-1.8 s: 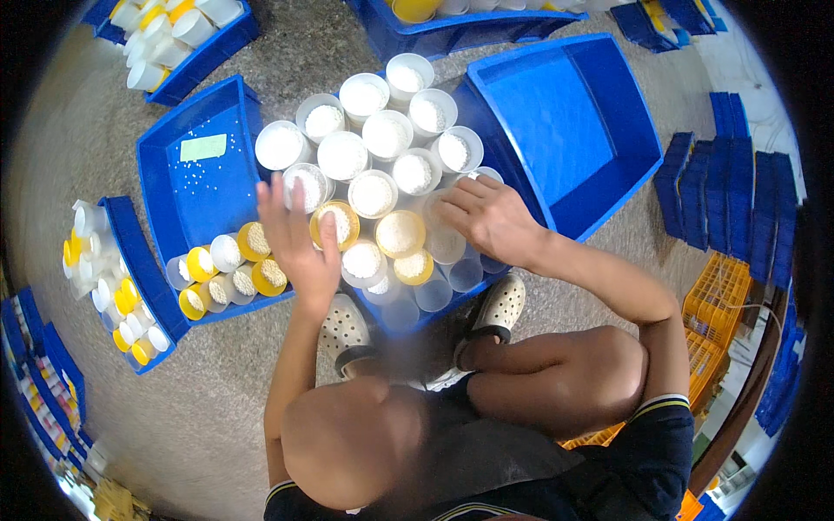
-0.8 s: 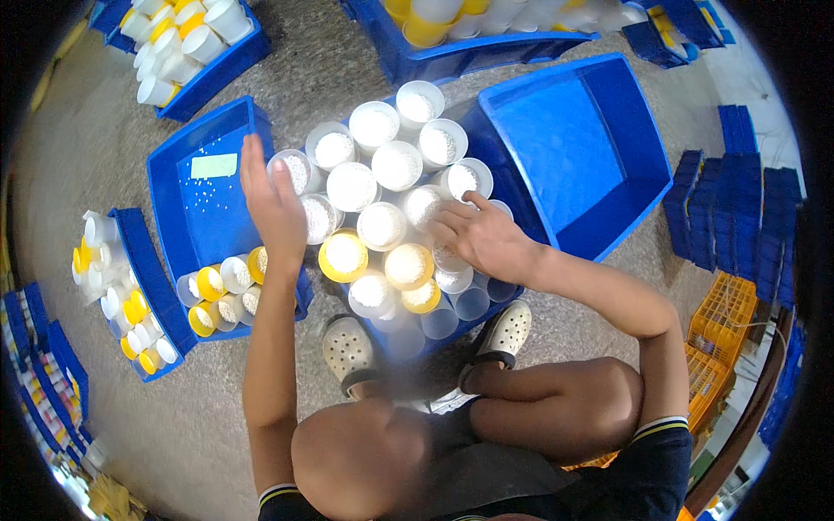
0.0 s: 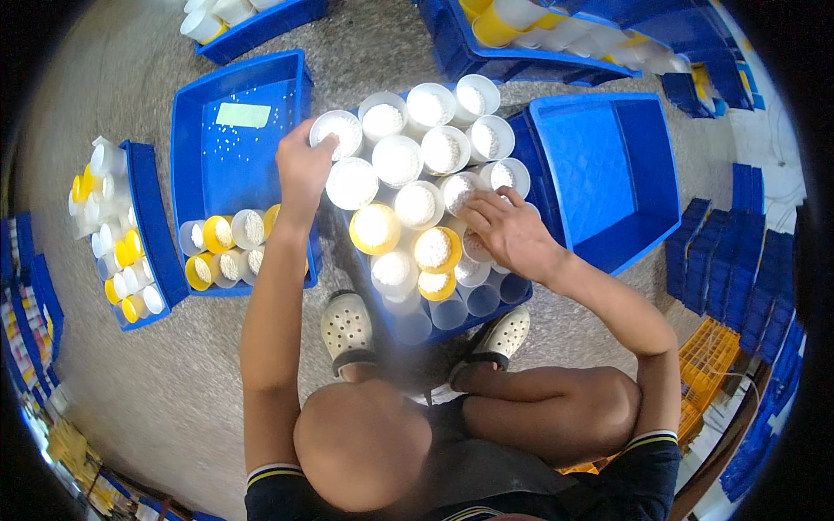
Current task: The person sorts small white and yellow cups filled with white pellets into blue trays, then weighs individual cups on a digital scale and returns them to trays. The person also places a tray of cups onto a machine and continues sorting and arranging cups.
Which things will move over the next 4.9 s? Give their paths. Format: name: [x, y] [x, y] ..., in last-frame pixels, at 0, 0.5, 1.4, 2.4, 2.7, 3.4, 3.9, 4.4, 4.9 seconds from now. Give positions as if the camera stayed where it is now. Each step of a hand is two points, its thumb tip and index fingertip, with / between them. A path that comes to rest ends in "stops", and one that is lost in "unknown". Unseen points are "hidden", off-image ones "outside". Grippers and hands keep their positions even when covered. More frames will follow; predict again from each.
white cup of pellets: [336, 135] [339, 132] [339, 132] [340, 129] [323, 140] [289, 129] [331, 132] [339, 136] [339, 136]
left hand: [334, 134]/[330, 124] [330, 176]/[315, 162] [357, 213]/[336, 185] [344, 160]/[338, 153] [331, 163]/[321, 158] [289, 155]/[291, 137] [327, 160]/[332, 150] [362, 192]/[362, 172] [293, 242]/[276, 224]
right hand: [478, 236]/[464, 211] [488, 233]/[474, 208] [486, 246]/[468, 214] [486, 247]/[466, 213] [485, 248]/[464, 212] [484, 248]/[466, 213] [492, 244]/[469, 215] [485, 246]/[466, 213] [477, 261]/[442, 237]

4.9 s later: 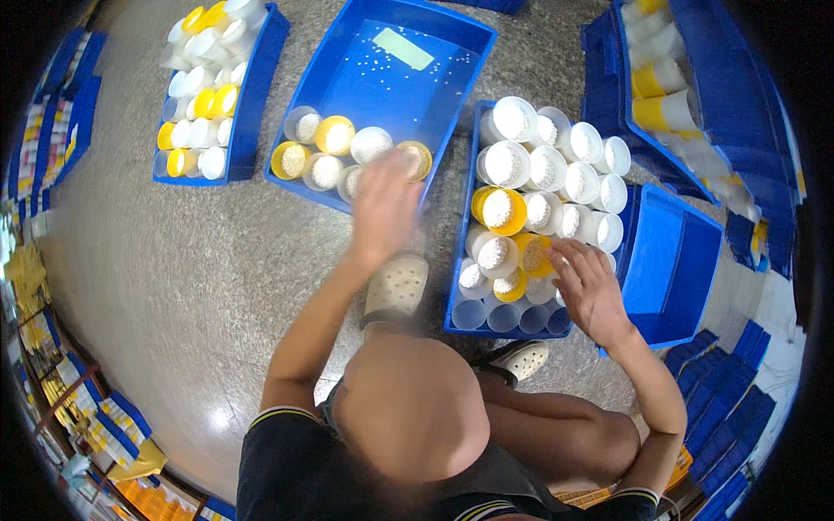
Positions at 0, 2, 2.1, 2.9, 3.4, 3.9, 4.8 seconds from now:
bunch of four white and yellow cups: [313, 147] [308, 129] [326, 113] [609, 159] [618, 169] stops
bunch of four white and yellow cups: [378, 156] [382, 167] [428, 178] [596, 250] [608, 254] stops
left hand: [414, 183]/[411, 158] [300, 148]/[306, 134] [304, 129]/[315, 110] [603, 156]/[617, 158] [607, 162]/[630, 161] [554, 231]/[553, 225] [396, 131]/[417, 142]
right hand: [560, 282]/[551, 248] [387, 203]/[392, 201] [445, 235]/[447, 227] [603, 281]/[601, 259] [616, 292]/[622, 265] [572, 288]/[572, 282] [593, 312]/[595, 283]

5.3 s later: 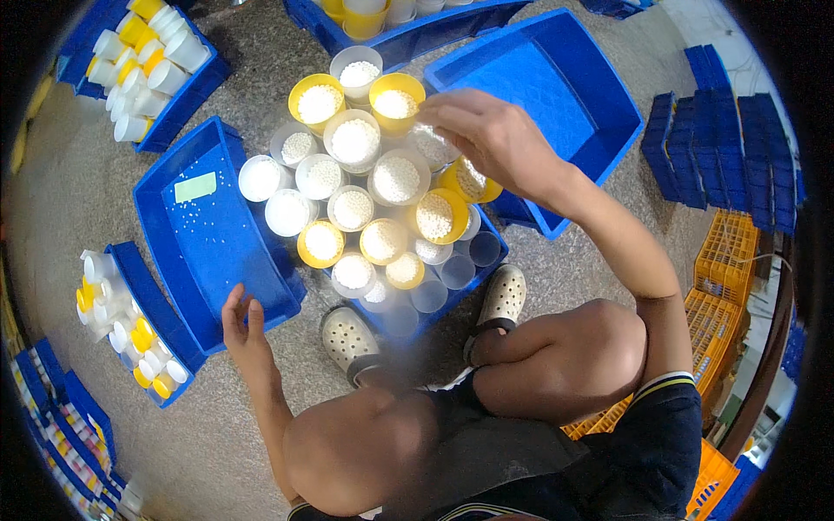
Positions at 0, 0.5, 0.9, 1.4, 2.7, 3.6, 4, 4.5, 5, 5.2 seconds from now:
blue tray filled with cups: [134, 323] [134, 323] [134, 323] [134, 323] [134, 323] [139, 331] [148, 335] [166, 345] stops
left hand: [252, 301]/[241, 288] [316, 442]/[372, 413] [316, 437]/[359, 428] [311, 436]/[344, 432] [316, 439]/[352, 429] [197, 358]/[184, 363] [214, 362]/[203, 363] [241, 367]/[223, 370] [141, 342]/[125, 338] [136, 335]/[127, 330]
right hand: [446, 131]/[425, 115] [468, 135]/[456, 116] [445, 121]/[434, 103] [474, 149]/[476, 131] [458, 247]/[454, 238] [446, 230]/[420, 221] [406, 242]/[374, 236] [217, 298]/[195, 302] [137, 305]/[135, 304] [135, 306]/[131, 308]

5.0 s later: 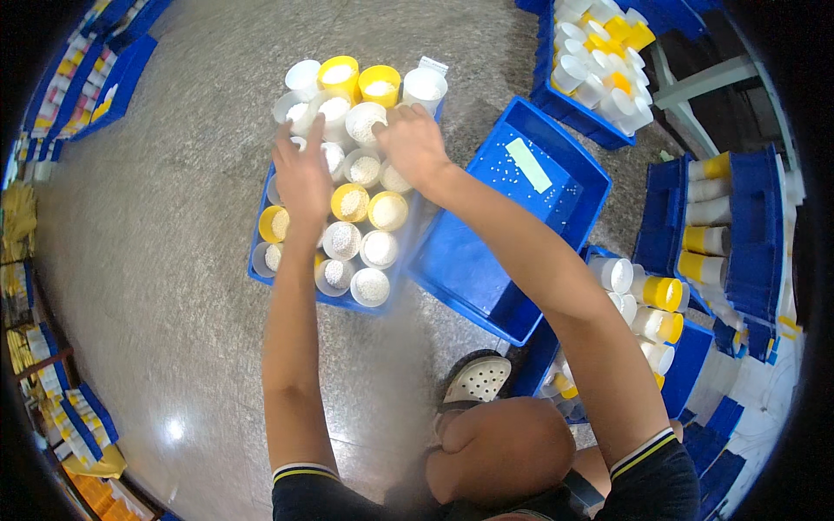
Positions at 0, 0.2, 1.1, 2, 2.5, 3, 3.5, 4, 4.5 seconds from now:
pair of white cups of pellets: [313, 116] [312, 113] [593, 413] [578, 397] [569, 385] stops
pair of white cups of pellets: [379, 125] [412, 131] [635, 417] [612, 400] stops
left hand: [322, 154]/[318, 129] [314, 138]/[314, 122] [536, 419]/[554, 417] [542, 409]/[564, 395] [540, 400]/[564, 382] [546, 411]/[569, 394] [542, 410]/[542, 406] [551, 412]/[550, 417] [538, 405]/[543, 404]
right hand: [391, 140]/[384, 134] [428, 157]/[420, 149] [621, 433]/[624, 423] [601, 413]/[605, 399] [603, 417]/[607, 412] [607, 404]/[609, 398] [579, 394]/[578, 394] [597, 410]/[597, 400] [567, 418]/[566, 412]

